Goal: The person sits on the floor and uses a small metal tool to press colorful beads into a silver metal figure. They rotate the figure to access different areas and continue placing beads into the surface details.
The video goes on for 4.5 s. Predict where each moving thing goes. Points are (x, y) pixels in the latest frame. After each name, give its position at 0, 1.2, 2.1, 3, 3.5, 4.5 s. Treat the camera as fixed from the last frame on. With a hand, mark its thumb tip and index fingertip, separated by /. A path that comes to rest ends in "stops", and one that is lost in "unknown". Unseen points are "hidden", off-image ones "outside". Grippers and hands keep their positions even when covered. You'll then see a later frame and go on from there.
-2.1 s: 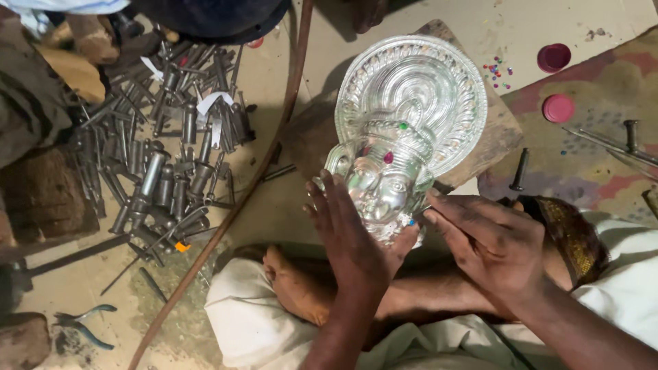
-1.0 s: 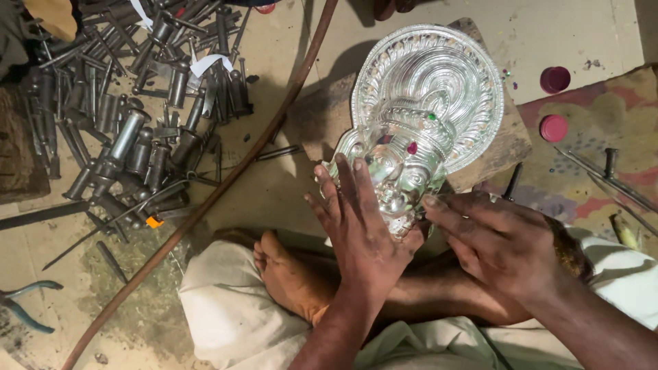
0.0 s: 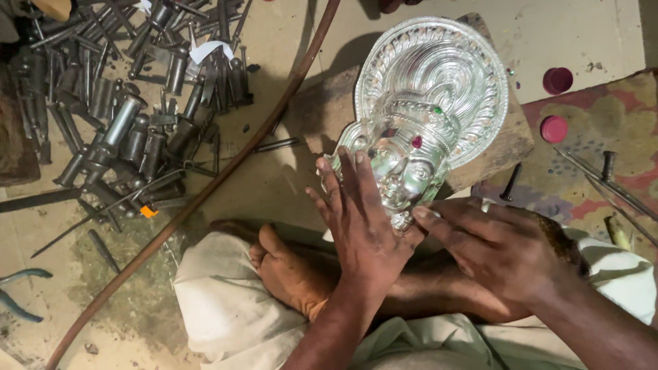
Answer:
silver deity face figure: (424, 123) (430, 124) (441, 136) (443, 137) (441, 136) (443, 128)
small flat metal tool: hidden (490, 185) (481, 226) (475, 219) (476, 214) (460, 222)
left hand: (432, 215)/(359, 157) (433, 224)/(352, 159) (443, 232)/(383, 163) (454, 236)/(386, 166) (455, 234)/(381, 164) (450, 235)/(393, 154)
right hand: (452, 238)/(431, 212) (508, 184)/(509, 165) (493, 226)/(493, 211) (486, 225)/(499, 202) (484, 225)/(493, 200) (482, 239)/(475, 218)

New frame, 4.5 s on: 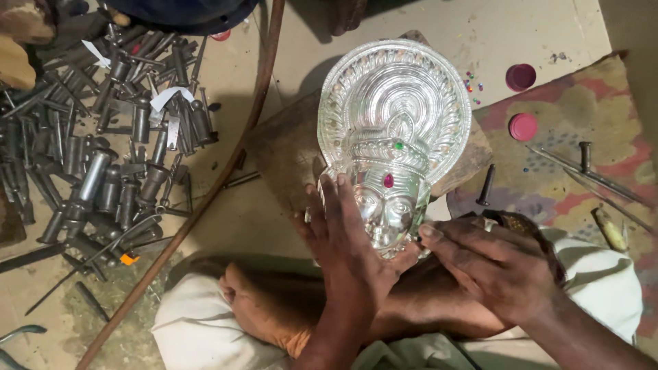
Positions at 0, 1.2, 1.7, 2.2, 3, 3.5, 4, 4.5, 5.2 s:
silver deity face figure: (392, 147) (387, 148) (389, 145) (386, 149) (383, 148) (327, 177) (336, 183) (327, 183) (319, 181)
small flat metal tool: (419, 239) (413, 242) (419, 236) (431, 219) (418, 270) (439, 240) (464, 207) (427, 197) (421, 203)
left hand: (418, 250)/(342, 180) (419, 248)/(345, 173) (422, 246)/(346, 173) (420, 250)/(339, 174) (349, 27)/(356, 26) (229, 138)/(239, 132) (414, 226)/(348, 171) (428, 212)/(352, 168) (417, 209)/(366, 162)
right hand: (445, 254)/(432, 235) (447, 260)/(425, 237) (445, 239)/(433, 228) (450, 219)/(452, 197) (418, 254)/(412, 249) (422, 220)/(411, 213) (472, 202)/(471, 179) (437, 197)/(437, 173) (431, 203)/(429, 181)

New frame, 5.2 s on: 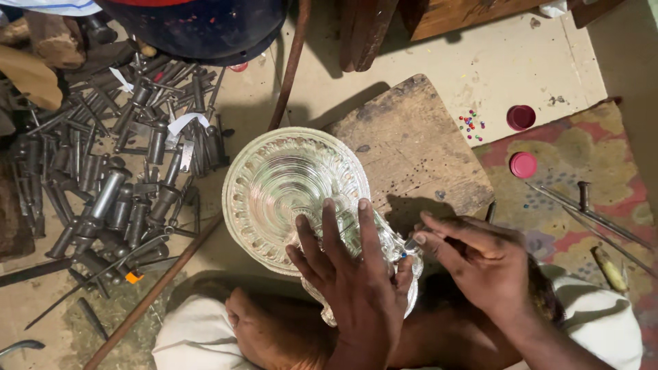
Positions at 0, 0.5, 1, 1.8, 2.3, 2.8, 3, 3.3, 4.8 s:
silver deity face figure: (317, 218) (317, 213) (315, 211) (311, 209) (315, 211) (333, 211) (335, 211) (340, 214) (326, 211)
small flat metal tool: (416, 241) (410, 239) (404, 246) (406, 237) (419, 234) (443, 235) (431, 239) (426, 233) (425, 246)
left hand: (412, 250)/(363, 202) (408, 251)/(362, 200) (405, 255)/(362, 197) (405, 253)/(357, 195) (406, 253)/(356, 196) (409, 254)/(401, 240) (407, 254)/(401, 246) (405, 260)/(403, 250) (390, 259)/(398, 254)
right hand: (427, 241)/(425, 219) (425, 243)/(419, 218) (419, 254)/(411, 235) (422, 234)/(417, 211) (433, 234)/(432, 212) (459, 236)/(463, 216) (444, 240)/(449, 218) (437, 238)/(447, 217) (440, 252)/(450, 240)

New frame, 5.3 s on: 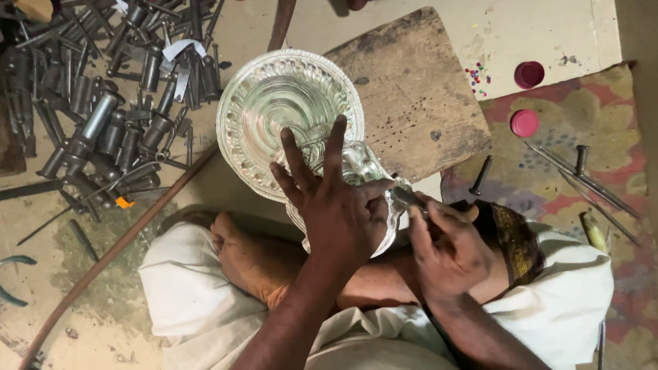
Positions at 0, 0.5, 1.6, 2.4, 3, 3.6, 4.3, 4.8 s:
silver deity face figure: (309, 145) (306, 146) (304, 143) (306, 143) (308, 142) (309, 142) (313, 147) (326, 152)
small flat metal tool: (408, 198) (402, 206) (392, 203) (402, 204) (392, 201) (401, 202) (413, 194) (408, 189)
left hand: (383, 198)/(389, 184) (386, 201)/(388, 181) (378, 205)/(386, 185) (382, 201)/(388, 181) (382, 198)/(386, 181) (376, 198)/(386, 182) (374, 196)/(378, 195) (381, 198)/(381, 191)
right hand: (416, 209)/(431, 207) (403, 214)/(417, 215) (395, 220)/(406, 212) (400, 211)/(414, 207) (393, 220)/(404, 210) (409, 213)/(426, 216) (425, 204)/(440, 202) (422, 196)/(433, 180)

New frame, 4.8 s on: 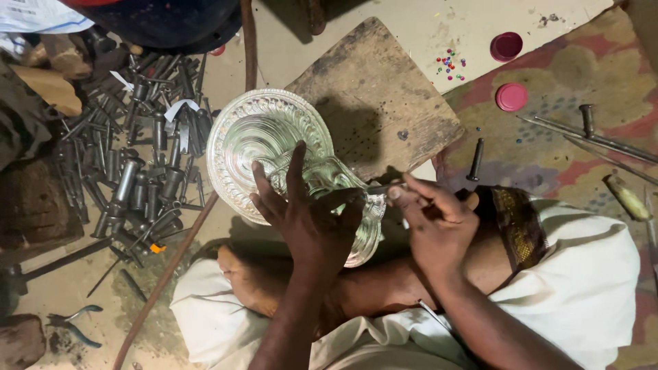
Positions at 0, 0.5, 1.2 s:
silver deity face figure: (293, 172) (287, 170) (279, 169)
right hand: (399, 193)/(407, 175) (400, 191)/(409, 175) (387, 208)/(400, 205)

